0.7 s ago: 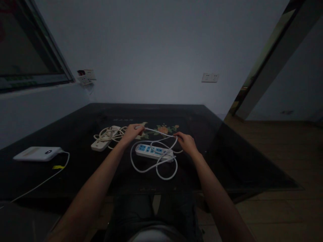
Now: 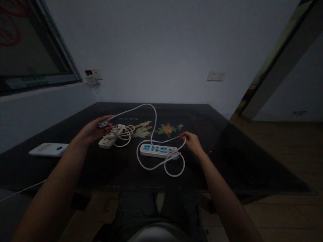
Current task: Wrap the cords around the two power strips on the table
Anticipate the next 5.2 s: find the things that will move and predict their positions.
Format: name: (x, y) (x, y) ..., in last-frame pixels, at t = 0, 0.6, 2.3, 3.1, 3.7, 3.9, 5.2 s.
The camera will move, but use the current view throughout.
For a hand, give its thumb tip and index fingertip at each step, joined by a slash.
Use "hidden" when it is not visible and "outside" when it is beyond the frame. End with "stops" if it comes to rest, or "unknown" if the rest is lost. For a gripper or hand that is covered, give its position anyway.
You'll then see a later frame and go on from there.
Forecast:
left hand: (108, 118)/(113, 118) (128, 146)/(133, 138) (76, 116)/(78, 119) (93, 140)/(96, 136) unknown
right hand: (182, 138)/(180, 137) (182, 139)/(180, 138) (189, 172)/(180, 161) (185, 177)/(180, 172) (179, 173)/(175, 167) (176, 173)/(175, 171) (189, 170)/(184, 166)

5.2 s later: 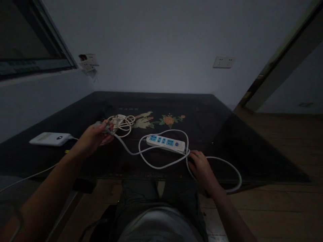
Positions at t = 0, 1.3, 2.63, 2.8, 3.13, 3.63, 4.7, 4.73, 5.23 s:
white power strip with blue sockets and cord: (166, 143) (167, 143) (167, 144) (167, 144) (167, 144) (169, 143) (162, 142) (162, 141) (156, 139)
left hand: (107, 125)/(112, 131) (127, 134)/(130, 131) (137, 159)/(150, 157) (147, 158)/(160, 157) (173, 159)/(180, 160) (172, 153)/(180, 141) (166, 146)/(169, 134) (166, 146)/(169, 133) (165, 137)/(163, 128)
right hand: (191, 160)/(186, 156) (192, 159)/(189, 158) (201, 158)/(197, 157) (194, 157)/(192, 155) (190, 157)/(189, 154) (198, 159)/(193, 160) (243, 72)/(247, 69) (242, 61)/(247, 57) (215, 24)/(220, 25)

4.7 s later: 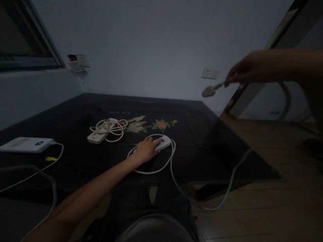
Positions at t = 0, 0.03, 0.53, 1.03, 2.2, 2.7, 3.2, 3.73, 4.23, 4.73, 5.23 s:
left hand: (159, 150)/(162, 138) (159, 150)/(162, 137) (158, 141)/(156, 132) (140, 141)/(140, 136) (135, 99)/(137, 102) (154, 102)/(154, 101) unknown
right hand: (226, 85)/(229, 83) (225, 77)/(228, 73) (203, 44)/(207, 45) (181, 115)/(181, 115) (228, 95)/(230, 93) unknown

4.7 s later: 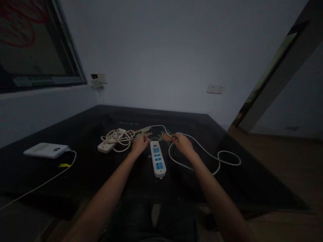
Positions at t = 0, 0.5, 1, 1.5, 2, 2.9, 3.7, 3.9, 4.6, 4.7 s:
white power strip with blue sockets and cord: (157, 159) (157, 160) (159, 161) (159, 161) (157, 159) (157, 143) (154, 145) (155, 145) (156, 149) (156, 149)
left hand: (147, 140)/(148, 139) (148, 138)/(147, 132) (154, 143)/(158, 140) (149, 143)/(153, 138) (153, 148)/(153, 152) (157, 137)/(154, 132) (154, 135)/(156, 134) (155, 135)/(156, 134) (156, 136)/(159, 139) (156, 136)/(159, 139)
right hand: (172, 140)/(171, 138) (161, 150)/(159, 150) (172, 144)/(170, 132) (163, 142)/(161, 140) (158, 152)/(161, 153) (161, 144)/(158, 139) (159, 146)/(157, 141) stops

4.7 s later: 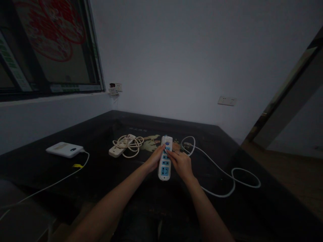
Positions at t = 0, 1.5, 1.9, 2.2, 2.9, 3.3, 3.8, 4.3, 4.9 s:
white power strip with blue sockets and cord: (166, 158) (165, 159) (168, 157) (168, 157) (168, 148) (166, 153) (166, 151) (167, 152) (168, 153)
left hand: (167, 144)/(169, 148) (167, 146)/(169, 148) (170, 149)/(171, 145) (172, 158)/(172, 146) (172, 153)/(169, 138) (171, 150)/(168, 142) (169, 147)/(168, 145) (170, 148)/(171, 146) (168, 149)/(172, 148)
right hand: (169, 155)/(166, 151) (170, 154)/(169, 152) (172, 153)/(171, 149) (173, 153)/(171, 146) (171, 155)/(167, 148) (171, 154)/(168, 146) (178, 150)/(177, 151) (184, 149)/(184, 155) (186, 149)/(189, 158)

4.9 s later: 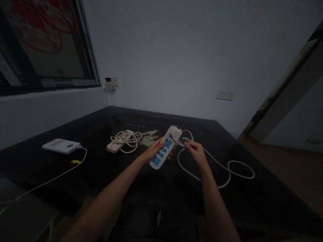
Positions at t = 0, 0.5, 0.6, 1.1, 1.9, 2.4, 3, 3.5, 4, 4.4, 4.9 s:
white power strip with blue sockets and cord: (166, 148) (165, 155) (165, 156) (166, 160) (166, 161) (163, 150) (164, 147) (165, 154) (166, 163) (165, 161) (160, 146)
left hand: (166, 143)/(169, 143) (166, 152)/(173, 152) (166, 152)/(173, 152) (167, 156)/(175, 158) (166, 156)/(175, 159) (162, 147)/(168, 148) (165, 144)/(167, 143) (164, 152)/(172, 151) (167, 167)/(174, 163) (169, 163)/(171, 157) (161, 151)/(161, 142)
right hand: (184, 143)/(186, 152) (181, 152)/(180, 155) (182, 152)/(181, 156) (181, 154)/(182, 159) (180, 154)/(181, 158) (188, 147)/(190, 153) (181, 150)/(186, 155) (182, 151)/(186, 155) (179, 153)/(181, 154) (172, 149)/(175, 148) (170, 139)/(170, 141)

